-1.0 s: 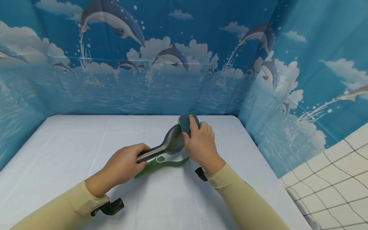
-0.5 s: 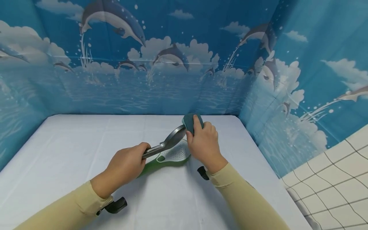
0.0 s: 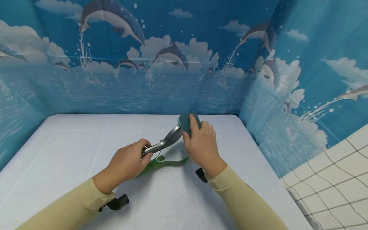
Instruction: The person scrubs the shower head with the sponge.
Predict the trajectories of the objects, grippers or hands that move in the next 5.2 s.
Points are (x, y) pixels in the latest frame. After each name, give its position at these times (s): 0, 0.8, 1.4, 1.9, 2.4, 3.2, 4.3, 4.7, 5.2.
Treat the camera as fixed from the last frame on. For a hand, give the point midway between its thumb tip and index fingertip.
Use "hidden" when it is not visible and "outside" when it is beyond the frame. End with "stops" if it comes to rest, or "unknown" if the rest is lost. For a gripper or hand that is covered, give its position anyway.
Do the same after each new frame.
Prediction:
silver-gray shower head: (168, 140) (168, 137) (162, 137) (165, 139) (164, 139) (172, 127) (173, 130) (176, 137) (169, 138)
teal sponge: (189, 124) (168, 135) (174, 131) (181, 127) (186, 123) hidden (171, 138) (161, 146) (183, 129)
right hand: (189, 126) (177, 135) (179, 132) (184, 128) (187, 125) unknown

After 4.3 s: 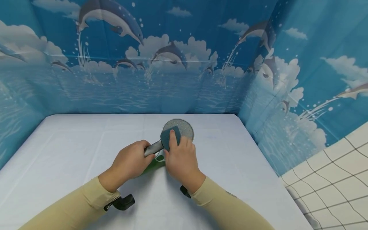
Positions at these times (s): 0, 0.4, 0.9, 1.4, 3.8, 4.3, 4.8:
silver-gray shower head: (172, 130) (175, 137) (168, 138) stops
teal sponge: (170, 138) (160, 146) (183, 129) (187, 124) (189, 120) (183, 125) (192, 124)
right hand: (174, 140) (165, 147) (184, 132) (188, 127) (189, 122) (187, 126) (201, 123)

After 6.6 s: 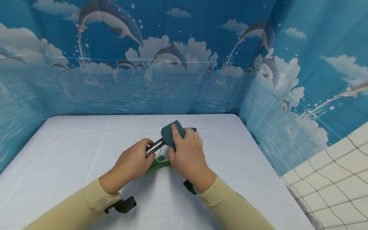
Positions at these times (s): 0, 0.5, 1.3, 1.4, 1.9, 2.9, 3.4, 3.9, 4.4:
silver-gray shower head: (160, 143) (165, 142) (168, 144) (162, 148) (162, 148) (167, 146) (163, 150) (161, 148) (161, 143)
teal sponge: (172, 134) (177, 131) (182, 130) (166, 136) (169, 133) (177, 130) (170, 135) (168, 135) (172, 133)
left hand: (159, 150) (160, 153) (157, 154) (158, 153) (157, 152) (160, 157) (159, 158) (156, 154) (153, 150)
right hand: (180, 135) (187, 131) (185, 131) (174, 136) (177, 133) (183, 131) (178, 135) (176, 136) (180, 134)

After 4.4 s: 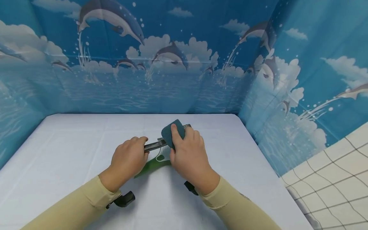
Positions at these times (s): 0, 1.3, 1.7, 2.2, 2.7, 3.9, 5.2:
silver-gray shower head: (162, 142) (166, 140) (166, 141) (161, 144) (163, 142) (176, 137) (177, 140)
teal sponge: (173, 133) (192, 125) (181, 131) (172, 136) hidden (162, 142) (164, 141)
right hand: (181, 134) (194, 127) (188, 132) (180, 136) unknown

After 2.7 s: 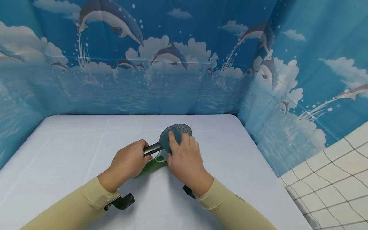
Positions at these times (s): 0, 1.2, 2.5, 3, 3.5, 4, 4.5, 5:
silver-gray shower head: (163, 144) (176, 139) (178, 141) (169, 149) (169, 151) (166, 153) (163, 152) (179, 142)
teal sponge: hidden (162, 143) (164, 142) (180, 135) (191, 133) (181, 136) (172, 141) (163, 145)
left hand: (155, 155) (153, 154) (152, 154) (153, 155) (150, 156) (147, 158) (149, 157) (155, 157)

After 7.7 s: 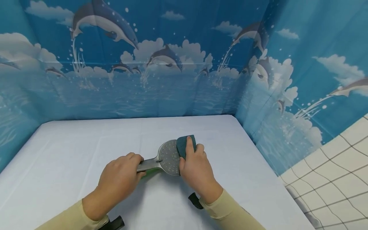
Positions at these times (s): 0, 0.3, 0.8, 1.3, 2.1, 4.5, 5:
silver-gray shower head: (166, 159) (166, 161) (165, 163) (177, 151) (163, 152) (166, 148) (165, 149)
teal sponge: (186, 146) (186, 147) (177, 150) (157, 153) (181, 135) (187, 128) (186, 129)
left hand: (148, 168) (150, 171) (152, 171) (152, 169) (148, 162) (151, 158) (149, 159)
right hand: (191, 147) (191, 148) (181, 153) (164, 154) (182, 137) (186, 130) (186, 131)

